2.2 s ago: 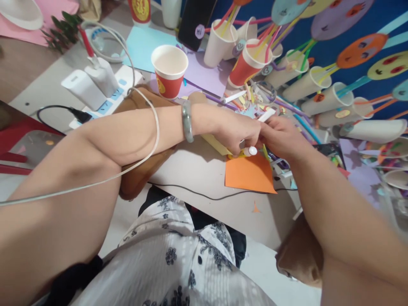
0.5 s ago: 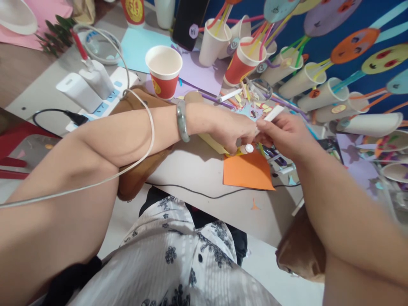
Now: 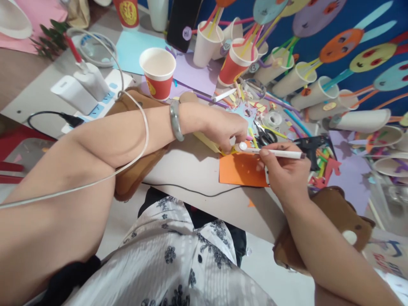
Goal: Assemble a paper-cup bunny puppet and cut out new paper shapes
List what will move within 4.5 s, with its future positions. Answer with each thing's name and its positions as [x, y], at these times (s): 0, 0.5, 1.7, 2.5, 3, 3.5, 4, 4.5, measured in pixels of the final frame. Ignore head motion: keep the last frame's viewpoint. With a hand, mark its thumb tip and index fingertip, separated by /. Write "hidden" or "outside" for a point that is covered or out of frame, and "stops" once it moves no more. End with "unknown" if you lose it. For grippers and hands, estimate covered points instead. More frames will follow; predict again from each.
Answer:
white marker pen: [275, 153] [282, 151] [294, 150] [279, 147] [274, 142] [269, 148] stops
yellow glue stick with white end: [240, 147] [250, 127] [250, 124] [252, 128] [254, 130] [248, 142] [246, 145] [245, 146]
orange paper sheet: [243, 168] [243, 168] [243, 168] [237, 175] [227, 169] [226, 174] stops
left hand: [224, 150]/[229, 152] [233, 135]/[235, 136] [240, 135]/[240, 132] [241, 138]/[242, 137] [244, 139]/[246, 138] [240, 147]/[241, 146] [239, 150]/[242, 149] [237, 150]/[240, 150]
right hand: [257, 147]/[261, 151] [269, 152]/[260, 147] [264, 159]/[276, 151] [250, 157]/[265, 154] [245, 152]/[253, 150] [246, 158]/[250, 157] [243, 161]/[250, 158] [248, 162]/[250, 159]

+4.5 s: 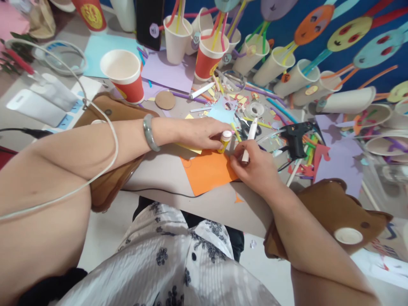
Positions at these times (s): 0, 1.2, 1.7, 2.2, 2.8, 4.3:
white marker pen: [250, 140] [248, 142] [302, 150] [243, 206] [219, 172] [226, 172]
yellow glue stick with white end: [224, 141] [229, 145] stops
right hand: [231, 156]/[233, 153] [225, 159]/[232, 157] [281, 157]/[255, 142] [226, 207]/[228, 205] [215, 171]/[212, 168] [224, 170]/[224, 176]

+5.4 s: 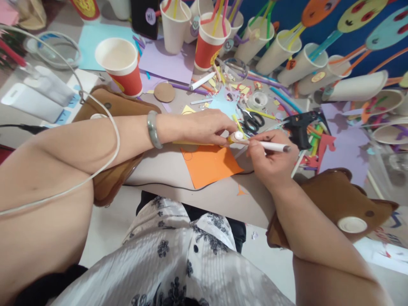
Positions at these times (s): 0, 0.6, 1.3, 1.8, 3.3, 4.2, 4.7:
white marker pen: [265, 146] [259, 121] [254, 121] [257, 123] [269, 131] [291, 133] [248, 140]
yellow glue stick with white end: [235, 137] [235, 136] [234, 137] [232, 138] [232, 135] [235, 105] [234, 96]
orange paper sheet: [211, 165] [211, 165] [211, 165] [211, 165] [203, 160] [202, 154] [202, 146]
left hand: [224, 143]/[228, 145] [223, 144]/[225, 145] [222, 144]/[222, 145] [222, 144]/[223, 145] [225, 142]/[222, 142] [239, 109]/[231, 109] [237, 100]/[229, 101]
right hand: [249, 138]/[249, 143] [243, 115]/[241, 127] [243, 120]/[239, 130] [245, 119]/[242, 128] [262, 119]/[260, 133] [283, 123]/[271, 121] [217, 166]/[228, 155]

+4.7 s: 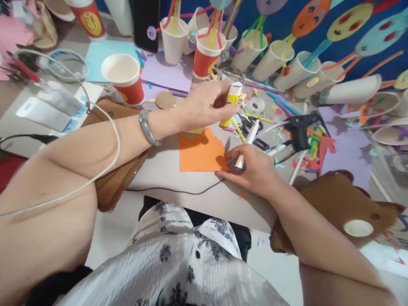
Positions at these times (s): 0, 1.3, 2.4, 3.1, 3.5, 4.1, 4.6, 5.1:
white marker pen: [247, 144] [249, 145] [249, 143] [249, 143] [250, 143] [250, 143] [250, 143] [258, 147]
yellow glue stick with white end: [231, 104] [228, 113] [225, 124] [224, 121] [223, 125] [227, 127] stops
left hand: [234, 107]/[226, 108] [225, 119]/[222, 115] [219, 132]/[217, 132] [227, 129]/[219, 127] [222, 131]/[218, 133] stops
right hand: [217, 170]/[228, 159] [228, 156]/[236, 154] [226, 154]/[233, 151] [224, 154]/[230, 148] [224, 154]/[230, 149] [224, 154]/[230, 149] [223, 154]/[230, 149] [251, 146]/[242, 131]

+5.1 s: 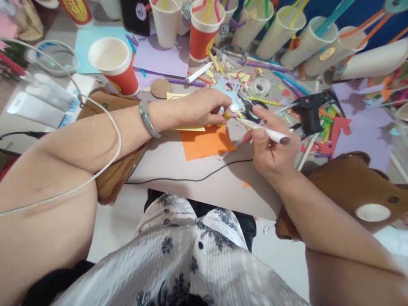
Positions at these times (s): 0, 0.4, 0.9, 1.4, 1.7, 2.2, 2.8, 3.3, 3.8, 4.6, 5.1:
white marker pen: [263, 131] [254, 133] [249, 132] [246, 136] [242, 141] [225, 142] [225, 144] [242, 143] [267, 89] [231, 81] [240, 81]
right hand: [255, 130]/[244, 115] [243, 130]/[241, 129] [237, 131]/[235, 129] [235, 134]/[233, 134] [231, 139]/[228, 137] [221, 144]/[215, 139] [222, 145]/[216, 142] [231, 139]/[230, 140] [250, 84]/[253, 98] [213, 93]/[222, 101] [226, 91]/[233, 101]

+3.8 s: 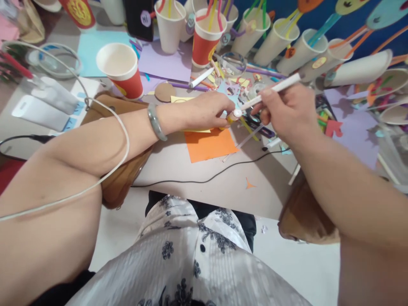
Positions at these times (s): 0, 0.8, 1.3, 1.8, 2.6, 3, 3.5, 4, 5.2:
white marker pen: [268, 94] [233, 86] [241, 86] [255, 90] [286, 99] [261, 115] [255, 114] [266, 108] [294, 112]
yellow glue stick with white end: [234, 116] [233, 116] [233, 116] [234, 116] [232, 86] [226, 84] [229, 86] [247, 75] [247, 75]
left hand: [224, 124]/[224, 125] [223, 123]/[223, 124] [224, 123]/[223, 126] [224, 123]/[223, 126] [229, 95]/[229, 95] [218, 94]/[227, 89] [207, 100]/[228, 85] [236, 118]/[235, 116] [229, 105]/[230, 106]
right hand: [252, 89]/[255, 102] [215, 97]/[224, 105] [228, 95]/[235, 105] unknown

